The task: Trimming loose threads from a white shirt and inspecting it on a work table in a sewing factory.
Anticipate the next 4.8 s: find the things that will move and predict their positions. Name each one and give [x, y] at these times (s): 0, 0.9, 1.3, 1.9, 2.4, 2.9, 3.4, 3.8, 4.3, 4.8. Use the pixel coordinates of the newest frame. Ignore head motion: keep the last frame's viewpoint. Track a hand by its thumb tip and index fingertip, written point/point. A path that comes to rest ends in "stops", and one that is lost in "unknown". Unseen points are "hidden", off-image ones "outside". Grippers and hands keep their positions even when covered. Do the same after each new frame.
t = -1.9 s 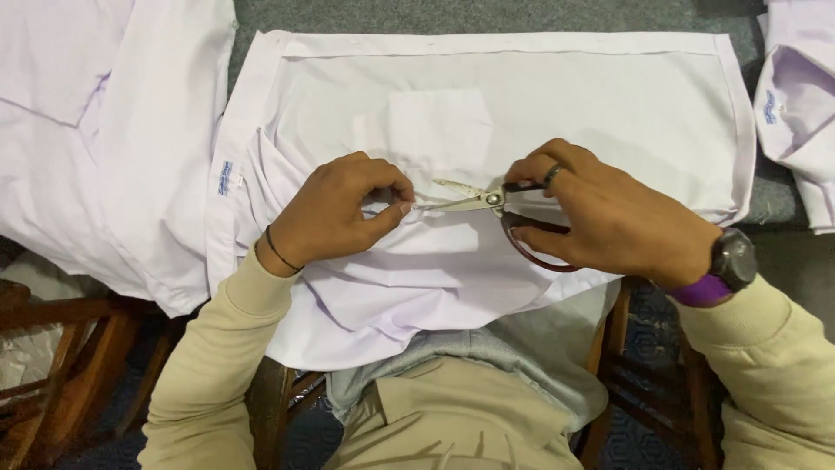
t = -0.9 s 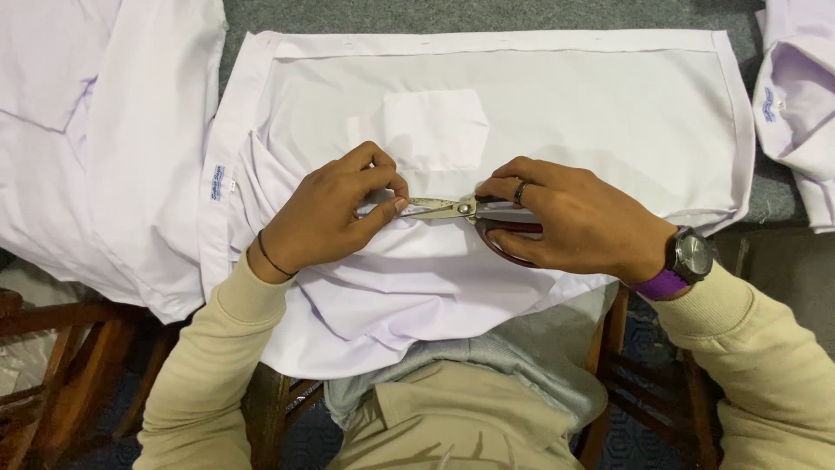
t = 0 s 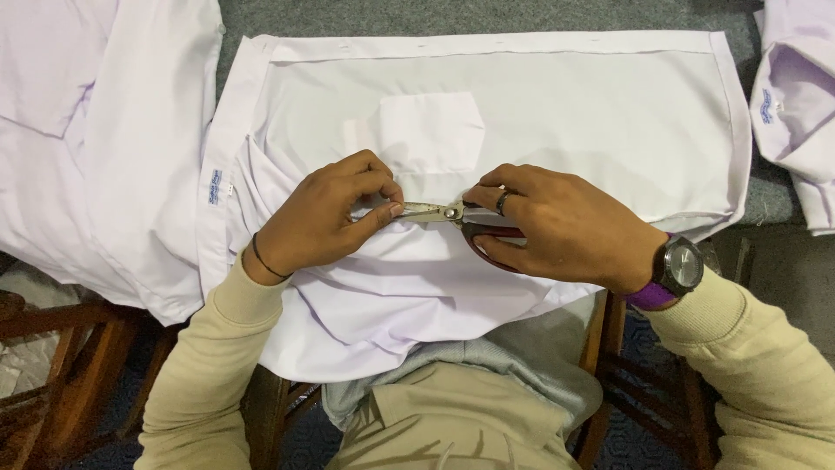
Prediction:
scissors with dark red handles: [458, 213] [441, 215] [437, 215] [435, 216] [433, 215] [432, 215] [444, 216] [437, 218] [462, 216] [519, 199]
right hand: [480, 244]/[467, 199] [463, 243]/[448, 199] [459, 244]/[444, 198] [457, 243]/[441, 199] [455, 244]/[441, 198] [455, 240]/[440, 198] [467, 247]/[451, 199] [456, 247]/[443, 202] [481, 249]/[462, 187] [543, 236]/[523, 182]

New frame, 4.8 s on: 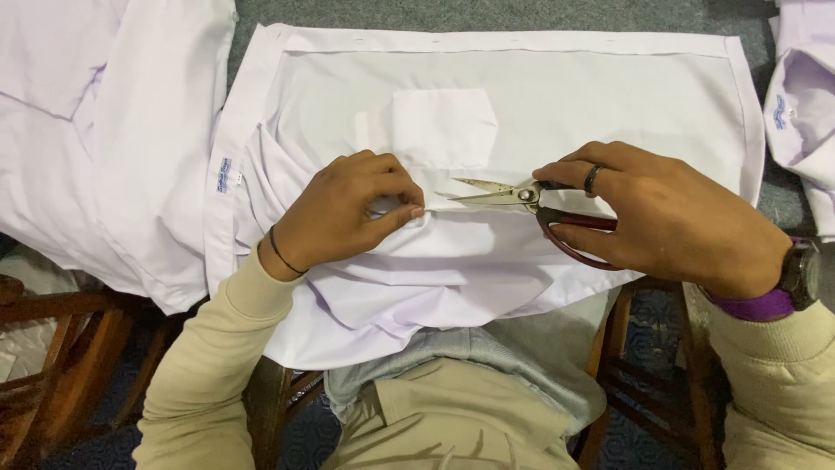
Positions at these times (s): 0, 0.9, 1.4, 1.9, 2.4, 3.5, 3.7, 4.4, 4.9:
scissors with dark red handles: [531, 196] [470, 216] [458, 216] [453, 216] [450, 216] [444, 215] stops
right hand: [554, 233]/[536, 179] [494, 247]/[479, 202] [480, 246]/[467, 205] [478, 246]/[462, 204] [473, 244]/[458, 205] [467, 241]/[455, 204] [466, 241]/[454, 202] stops

